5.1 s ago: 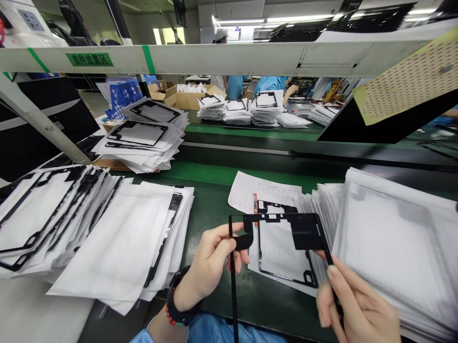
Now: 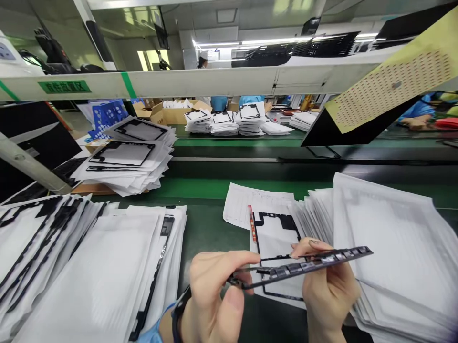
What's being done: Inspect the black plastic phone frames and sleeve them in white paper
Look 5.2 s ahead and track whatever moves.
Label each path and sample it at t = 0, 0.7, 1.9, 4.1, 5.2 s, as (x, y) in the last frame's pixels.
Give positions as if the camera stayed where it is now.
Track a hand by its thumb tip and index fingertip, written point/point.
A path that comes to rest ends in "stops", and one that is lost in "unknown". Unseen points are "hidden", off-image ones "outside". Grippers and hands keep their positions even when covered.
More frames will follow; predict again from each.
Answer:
black plastic phone frame: (297, 267) (297, 274) (278, 294) (242, 268) (281, 206)
left hand: (242, 293)/(257, 261) (249, 312)/(264, 274) (270, 303)/(257, 248) (155, 213)/(180, 225) (249, 208)/(241, 218)
right hand: (311, 252)/(307, 246) (303, 251)/(304, 246) (294, 314)/(282, 301) outside/(355, 339) (351, 235)/(330, 229)

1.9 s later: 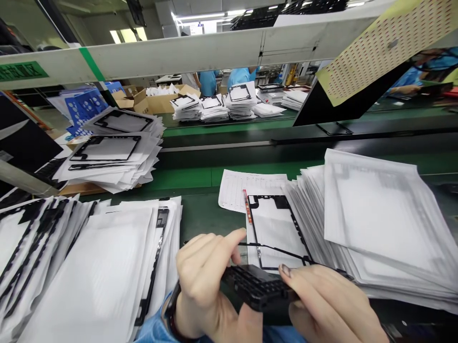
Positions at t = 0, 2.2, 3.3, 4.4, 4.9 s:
black plastic phone frame: (268, 272) (232, 250) (271, 185) (279, 228) (284, 221)
left hand: (258, 283)/(247, 230) (139, 206)/(169, 215) (239, 191)/(232, 202) (207, 231)/(211, 233) (208, 220)/(212, 221)
right hand: (285, 287)/(274, 277) (360, 341)/(342, 308) (342, 207)/(321, 204) unknown

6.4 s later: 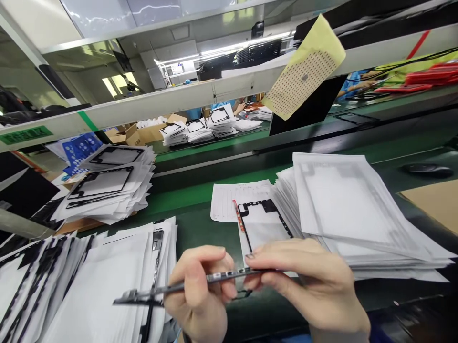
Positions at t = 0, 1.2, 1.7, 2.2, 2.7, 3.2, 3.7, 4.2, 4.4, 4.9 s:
black plastic phone frame: (204, 284) (206, 246) (205, 248) (210, 243) (206, 240) (198, 253) (199, 261) (203, 266) (206, 262) (183, 232)
left hand: (195, 254)/(223, 251) (232, 287)/(242, 280) (236, 270)/(243, 261) (218, 254)/(227, 250) (216, 262)/(226, 251) (217, 264)/(223, 253) (221, 273)/(226, 256) (233, 272)/(238, 261) (234, 262)/(233, 251) (196, 235)/(196, 235)

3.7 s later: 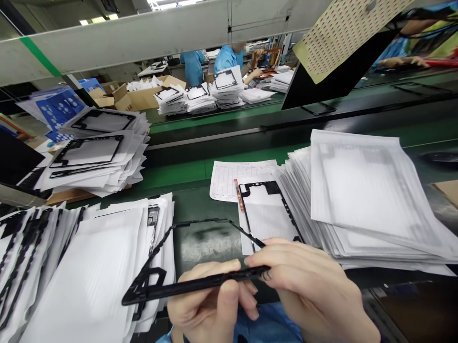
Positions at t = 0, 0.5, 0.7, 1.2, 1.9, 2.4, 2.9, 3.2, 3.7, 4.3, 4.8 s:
black plastic phone frame: (200, 257) (205, 261) (209, 255) (180, 216) (174, 217) (166, 231) (144, 245) (148, 244) (153, 241) (150, 251) (183, 257)
black plastic phone frame: (268, 217) (268, 217) (268, 217) (268, 217) (266, 213) (274, 205) (281, 250) (282, 260) (298, 227) (274, 212) (236, 229)
left hand: (230, 276)/(239, 259) (244, 273)/(250, 260) (244, 259)/(244, 247) (196, 221)/(196, 219) (188, 218)/(190, 216) (184, 231)/(185, 229) (169, 241)/(167, 244) (171, 239)/(168, 244) (176, 241)/(171, 245) (175, 250)/(173, 253) (205, 277)/(209, 255)
right hand: (277, 267)/(260, 287) (279, 265)/(265, 281) (270, 264)/(256, 273) (253, 224)/(259, 227) (281, 246)/(276, 249) (291, 206)/(291, 204) (283, 236)/(302, 245) (283, 236)/(305, 228) (295, 235)/(315, 229) (285, 225)/(303, 234) (259, 229)/(272, 237)

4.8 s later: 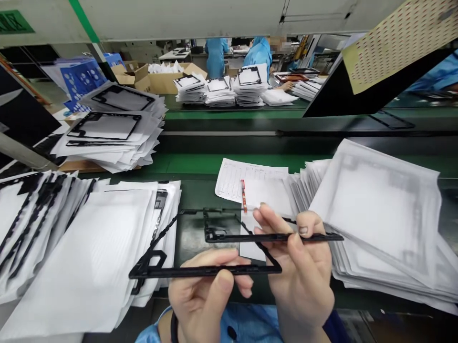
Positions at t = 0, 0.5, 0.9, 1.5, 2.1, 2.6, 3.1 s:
black plastic phone frame: (206, 244) (208, 245) (209, 260) (213, 243) (223, 243) (226, 247) (223, 253)
black plastic phone frame: (261, 227) (244, 242) (242, 242) (235, 234) (232, 234) (228, 242) (225, 247)
left hand: (227, 267)/(233, 247) (226, 258)/(239, 266) (220, 249)/(235, 265) (223, 256)/(238, 244) (237, 269)/(243, 231) (237, 271)/(247, 232) (235, 277)/(248, 232)
right hand: (288, 231)/(298, 241) (261, 252)/(265, 260) (252, 260)/(251, 259) (297, 260)/(290, 249) (296, 265)/(285, 268) (293, 276)/(276, 274) (297, 276)/(274, 272)

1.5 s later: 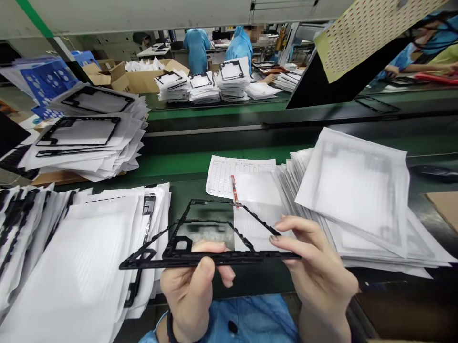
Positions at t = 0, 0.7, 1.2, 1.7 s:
black plastic phone frame: (197, 246) (208, 244) (212, 247) (210, 254)
black plastic phone frame: (223, 232) (220, 233) (214, 242) (211, 248)
left hand: (208, 258)/(223, 244) (224, 268)/(229, 230) (224, 271)/(232, 229) (222, 278)/(232, 230)
right hand: (284, 251)/(276, 242) (282, 257)/(271, 261) (280, 268)/(263, 269) (284, 267)/(261, 266)

